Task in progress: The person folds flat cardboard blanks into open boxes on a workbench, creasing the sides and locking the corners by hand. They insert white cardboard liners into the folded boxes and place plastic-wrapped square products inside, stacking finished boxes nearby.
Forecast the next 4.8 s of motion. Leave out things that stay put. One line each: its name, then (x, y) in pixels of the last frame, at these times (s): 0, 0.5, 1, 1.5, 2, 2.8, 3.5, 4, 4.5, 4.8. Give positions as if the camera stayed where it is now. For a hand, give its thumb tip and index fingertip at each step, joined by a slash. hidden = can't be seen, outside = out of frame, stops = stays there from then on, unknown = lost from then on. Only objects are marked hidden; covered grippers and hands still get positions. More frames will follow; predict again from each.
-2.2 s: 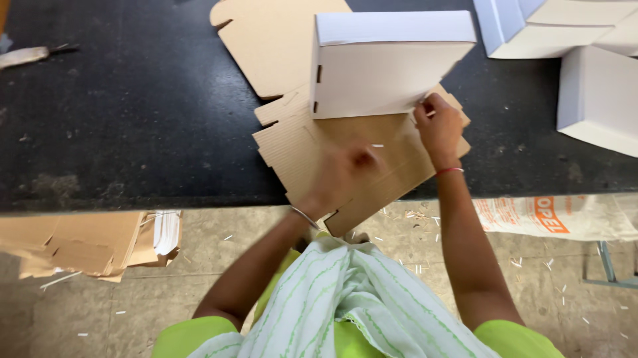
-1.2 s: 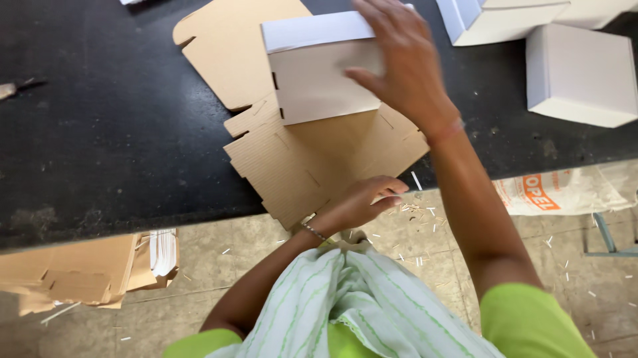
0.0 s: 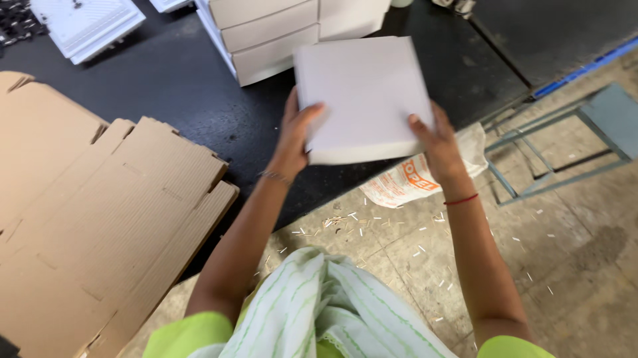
closed white cardboard box: (361, 99) (376, 69) (378, 77) (365, 81) stops
foldable cardboard box blank: (85, 214) (85, 214) (85, 214) (106, 211) (104, 225) (89, 237) (39, 245) (27, 251) (34, 247) (43, 228)
stack of flat cardboard blanks: (95, 224) (95, 224) (95, 224) (95, 224) (95, 224) (107, 239) (47, 256) (27, 267) outside outside
left hand: (320, 107)/(306, 84) (346, 63)/(321, 53) (345, 72)/(325, 65) (63, 168)/outside (290, 249)/(268, 217) (83, 325)/(44, 330) outside outside outside (67, 288)/(33, 271)
right hand: (410, 116)/(423, 92) (417, 76)/(418, 68) (429, 96)/(425, 90) (381, 96)/(380, 93) (275, 180)/(270, 178) (200, 172)/(218, 146) (185, 217)/(192, 191) (164, 212)/(176, 184) (184, 220)/(186, 213) (122, 250)/(128, 214)

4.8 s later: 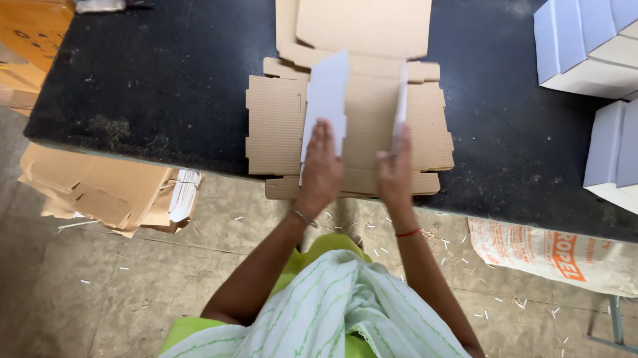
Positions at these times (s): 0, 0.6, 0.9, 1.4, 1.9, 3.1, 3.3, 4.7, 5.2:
foldable cardboard box blank: (364, 104) (362, 108) (361, 109) (360, 103) (360, 116) (359, 125) (360, 119) (368, 114) (368, 115)
left hand: (332, 155)/(320, 127) (321, 71)/(315, 73) (323, 64)/(313, 66) (339, 92)/(334, 71) (319, 41)/(325, 61) (320, 188)/(318, 162) (303, 175)/(303, 150) (317, 78)/(316, 75) (325, 82)/(315, 77)
right hand: (384, 156)/(403, 132) (422, 90)/(402, 94) (410, 82)/(417, 78) (380, 100)/(396, 82) (427, 43)/(403, 75) (355, 211)/(350, 191) (370, 189)/(359, 180) (355, 182)/(328, 164) (349, 188)/(331, 153)

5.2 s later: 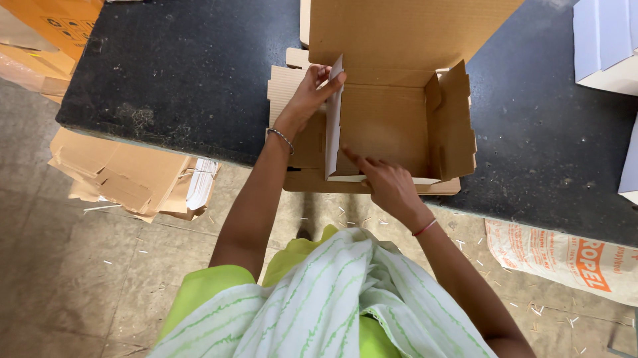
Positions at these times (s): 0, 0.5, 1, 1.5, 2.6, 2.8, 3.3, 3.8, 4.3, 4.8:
foldable cardboard box blank: (389, 109) (392, 108) (384, 105) (422, 89) (410, 88) (406, 87) (410, 101) (407, 102) (401, 95) (399, 91)
left hand: (345, 75)/(335, 69) (357, 82)/(334, 70) (334, 90)/(324, 64) (391, 166)/(386, 156) (366, 130)/(368, 126) (325, 65)/(349, 39) (341, 119)/(348, 109) (410, 188)/(386, 162) (388, 157)/(378, 152) (385, 145)/(382, 133)
right hand: (366, 183)/(349, 147) (361, 181)/(356, 154) (345, 179)/(359, 157) (420, 159)/(416, 145) (385, 166)/(396, 154) (447, 138)/(438, 120) (446, 160)/(445, 141) (455, 156)/(444, 139) (441, 138)/(429, 135) (430, 140)/(419, 116)

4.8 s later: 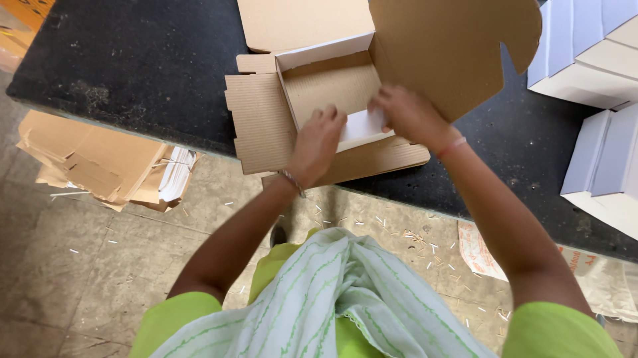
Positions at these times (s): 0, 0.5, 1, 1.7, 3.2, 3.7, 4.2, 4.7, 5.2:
foldable cardboard box blank: (354, 85) (358, 88) (362, 89) (501, 258) outside outside outside outside outside
stack of flat cardboard blanks: (264, 119) (264, 119) (264, 119) (314, 92) outside outside outside outside outside
foldable cardboard box blank: hidden hidden hidden (322, 86) outside outside outside outside outside
left hand: (340, 137)/(338, 125) (355, 145)/(341, 146) (288, 145)/(257, 133) (279, 176)/(280, 161) outside/(539, 350) outside outside outside outside
right hand: (384, 135)/(374, 111) (358, 149)/(370, 134) (363, 154)/(373, 138) (419, 284)/(436, 281) outside unknown

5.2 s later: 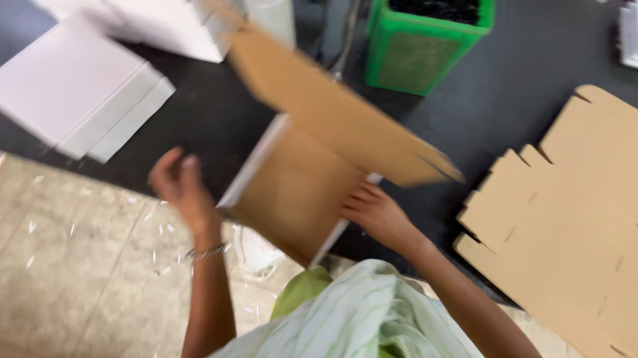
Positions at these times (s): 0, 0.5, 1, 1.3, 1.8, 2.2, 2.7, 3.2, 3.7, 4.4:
foldable cardboard box blank: (309, 169) (287, 144) (341, 179) stops
stack of flat cardboard blanks: (563, 224) (563, 224) (572, 239) (562, 235) (539, 229) (554, 233) (516, 213) (500, 214) (524, 217) (584, 231)
foldable cardboard box blank: (563, 219) (563, 219) (571, 234) (560, 230) (546, 228) (560, 231) (531, 214) (519, 214) (540, 216) (571, 220)
left hand: (193, 162)/(178, 154) (304, 181)/(295, 166) (452, 212)/(444, 187) (439, 208)/(429, 186) (423, 219)/(419, 203) (426, 219)/(423, 204) (417, 212)/(408, 199) (412, 204)/(403, 194) (428, 191)/(421, 177) (457, 213)/(445, 194)
right hand: (355, 219)/(344, 213) (374, 218)/(373, 207) (613, 335)/(631, 339) (619, 355)/(611, 346) outside outside outside outside outside (636, 290)/outside

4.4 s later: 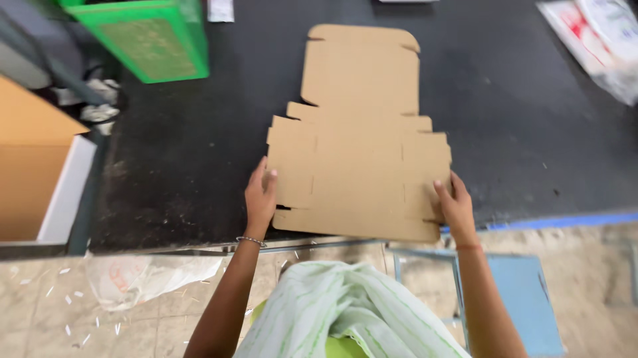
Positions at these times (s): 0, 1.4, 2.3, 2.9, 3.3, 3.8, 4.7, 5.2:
stack of flat cardboard blanks: (359, 149) (286, 159) stops
foldable cardboard box blank: (359, 144) (367, 148) (366, 145) (362, 152) (369, 150) (362, 148) (362, 156) (360, 164)
left hand: (273, 172)/(263, 159) (292, 183)/(283, 167) (333, 202)/(337, 173) (333, 131)/(324, 135) (327, 121)/(322, 115) (341, 140)/(340, 129) (262, 158)/(273, 161) (329, 238)/(333, 211)
right hand: (438, 184)/(446, 173) (456, 203)/(460, 191) (381, 201)/(401, 178) (412, 149)/(400, 151) (415, 145)/(421, 138) (395, 151)/(395, 136) (470, 195)/(443, 197) (368, 259)/(373, 243)

